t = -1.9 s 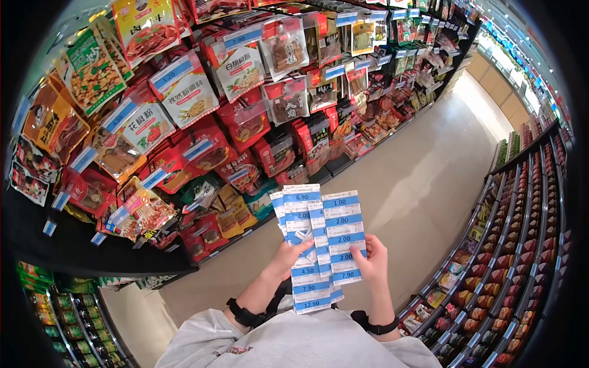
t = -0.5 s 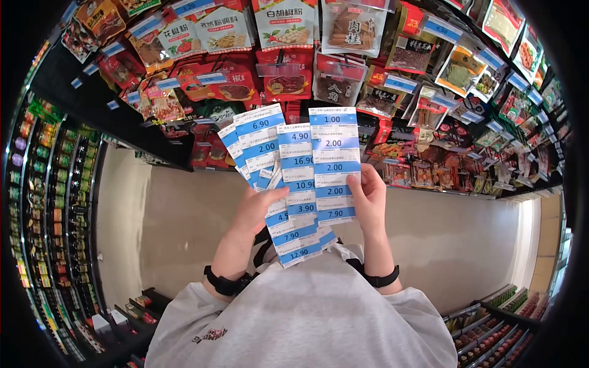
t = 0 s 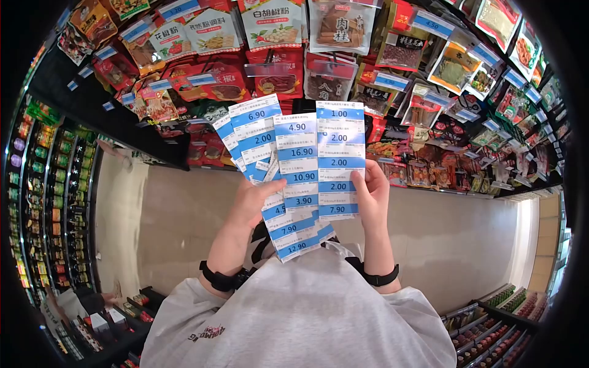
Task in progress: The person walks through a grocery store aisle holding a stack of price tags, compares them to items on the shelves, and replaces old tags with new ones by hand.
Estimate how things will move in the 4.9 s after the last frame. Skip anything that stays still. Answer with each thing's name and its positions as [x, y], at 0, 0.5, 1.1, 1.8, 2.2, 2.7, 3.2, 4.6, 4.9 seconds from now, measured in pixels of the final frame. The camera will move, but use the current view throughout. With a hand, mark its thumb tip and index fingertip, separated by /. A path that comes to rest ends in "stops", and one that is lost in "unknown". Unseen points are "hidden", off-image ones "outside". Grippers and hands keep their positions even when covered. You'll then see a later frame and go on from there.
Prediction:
stack of blue and white price tag strips: [294, 173] [299, 174] [292, 175] [273, 175] [263, 155] [266, 144] [262, 156] [296, 179] [274, 162]
left hand: [284, 184]/[283, 159] [285, 184]/[285, 160] [281, 183]/[281, 162] [267, 179]/[265, 164] [248, 157]/[246, 146] [248, 143]/[250, 133] [253, 164]/[251, 150] [288, 179]/[289, 161] [254, 158]/[252, 142]

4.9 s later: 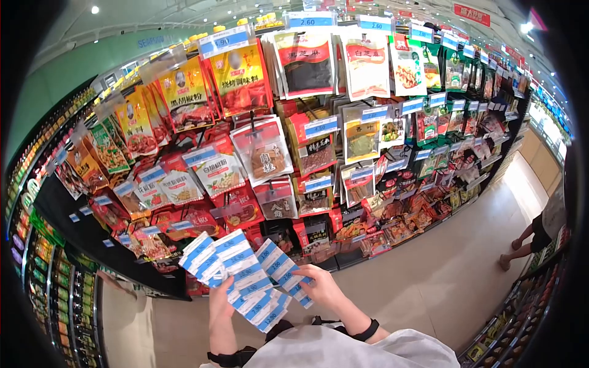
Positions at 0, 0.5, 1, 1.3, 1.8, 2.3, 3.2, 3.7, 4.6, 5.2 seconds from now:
stack of blue and white price tag strips: [247, 278] [251, 270] [259, 278] [258, 280] [265, 273] [271, 284] [293, 290] [310, 316] [450, 286] [494, 227]
left hand: [233, 278]/[229, 267] [243, 271]/[240, 256] [249, 283]/[248, 270] [251, 284]/[250, 278] [256, 283]/[257, 275] [260, 285]/[259, 273] [275, 285]/[278, 278] [299, 309]/[302, 298] [448, 287]/[445, 277] [486, 224]/[485, 224]
right hand: [302, 284]/[295, 273] [298, 280]/[296, 271] [296, 291]/[292, 282] [294, 296]/[291, 287] [296, 286]/[296, 279] [300, 287]/[301, 282] [323, 293]/[322, 287] [334, 316]/[334, 307] [471, 281]/[469, 275] [522, 221]/[520, 222]

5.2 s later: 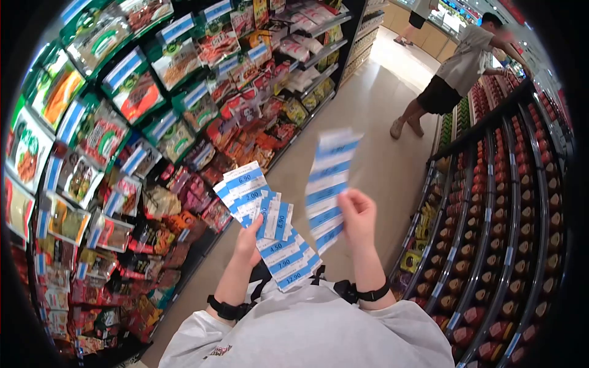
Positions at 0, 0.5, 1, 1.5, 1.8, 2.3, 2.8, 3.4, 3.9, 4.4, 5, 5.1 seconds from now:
stack of blue and white price tag strips: [270, 227] [264, 135] [273, 130] [288, 122] [289, 113] [284, 93] [281, 92] [280, 85] stops
red and clear spice packet: hidden hidden [267, 84] [267, 84] [278, 90] [326, 37] [317, 27] [307, 36] [305, 36] [307, 34] [307, 30] [305, 30]
left hand: [261, 216]/[268, 207] [264, 133]/[261, 130] [273, 126]/[264, 136] [291, 120]/[281, 124] [292, 111]/[281, 116] [283, 90]/[273, 94] [279, 88]/[270, 93] [280, 82]/[273, 85] [280, 80]/[272, 84] [281, 82]/[273, 86] stops
right hand: [345, 193]/[342, 193] [304, 107]/[303, 111] [275, 84]/[269, 86] [271, 90]/[272, 89] [285, 89]/[283, 92] [318, 47]/[318, 51] [305, 38]/[306, 43] [298, 45]/[300, 48] [297, 47]/[299, 50] stops

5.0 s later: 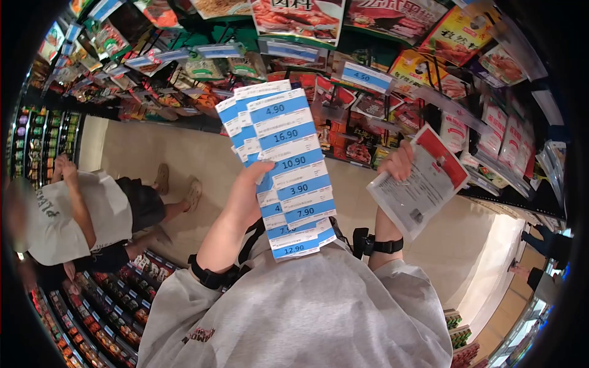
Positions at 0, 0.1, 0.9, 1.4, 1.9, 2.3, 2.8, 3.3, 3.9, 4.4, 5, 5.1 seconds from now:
stack of blue and white price tag strips: [283, 168] [283, 168] [267, 179] [276, 171] [277, 165] [292, 156] [289, 184] [288, 196] [289, 214] [300, 219] [324, 230] [321, 227]
red and clear spice packet: [419, 182] [422, 173] [383, 122] [382, 124] [371, 114] stops
left hand: [270, 165]/[287, 154] [268, 166]/[285, 155] [254, 177]/[264, 169] [264, 169]/[274, 162] [269, 164]/[274, 158] [289, 154]/[293, 142] [255, 161]/[285, 148] [268, 183]/[291, 164] [284, 202]/[295, 174] [302, 204]/[314, 182] [330, 215]/[339, 210] [326, 214]/[335, 208]
right hand: [420, 152]/[414, 160] [415, 151]/[406, 155] [390, 133]/[390, 130] [390, 136]/[391, 134] [387, 135]/[390, 134] [344, 173]/[345, 157] [343, 196]/[345, 174] [342, 201]/[341, 173] [340, 244]/[322, 214] [344, 224]/[334, 214] [342, 238]/[336, 231] [340, 233]/[336, 225]

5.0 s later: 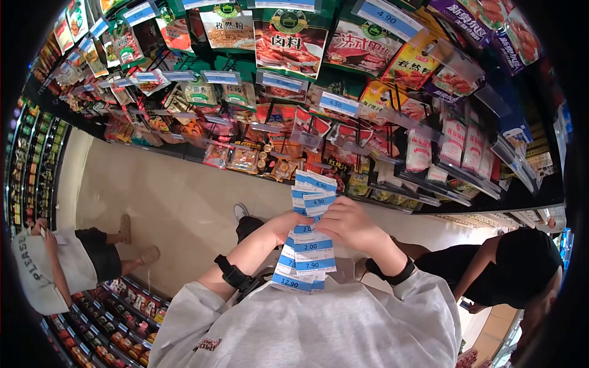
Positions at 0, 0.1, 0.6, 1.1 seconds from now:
stack of blue and white price tag strips: [308, 232] [306, 229] [280, 194] [295, 196]
left hand: [313, 221]/[320, 218] [310, 219]/[317, 215] [274, 186]/[276, 174] [284, 177]/[296, 174]
right hand: [326, 234]/[320, 228] [324, 229]/[320, 221] [323, 197]/[319, 201] [331, 186]/[330, 191]

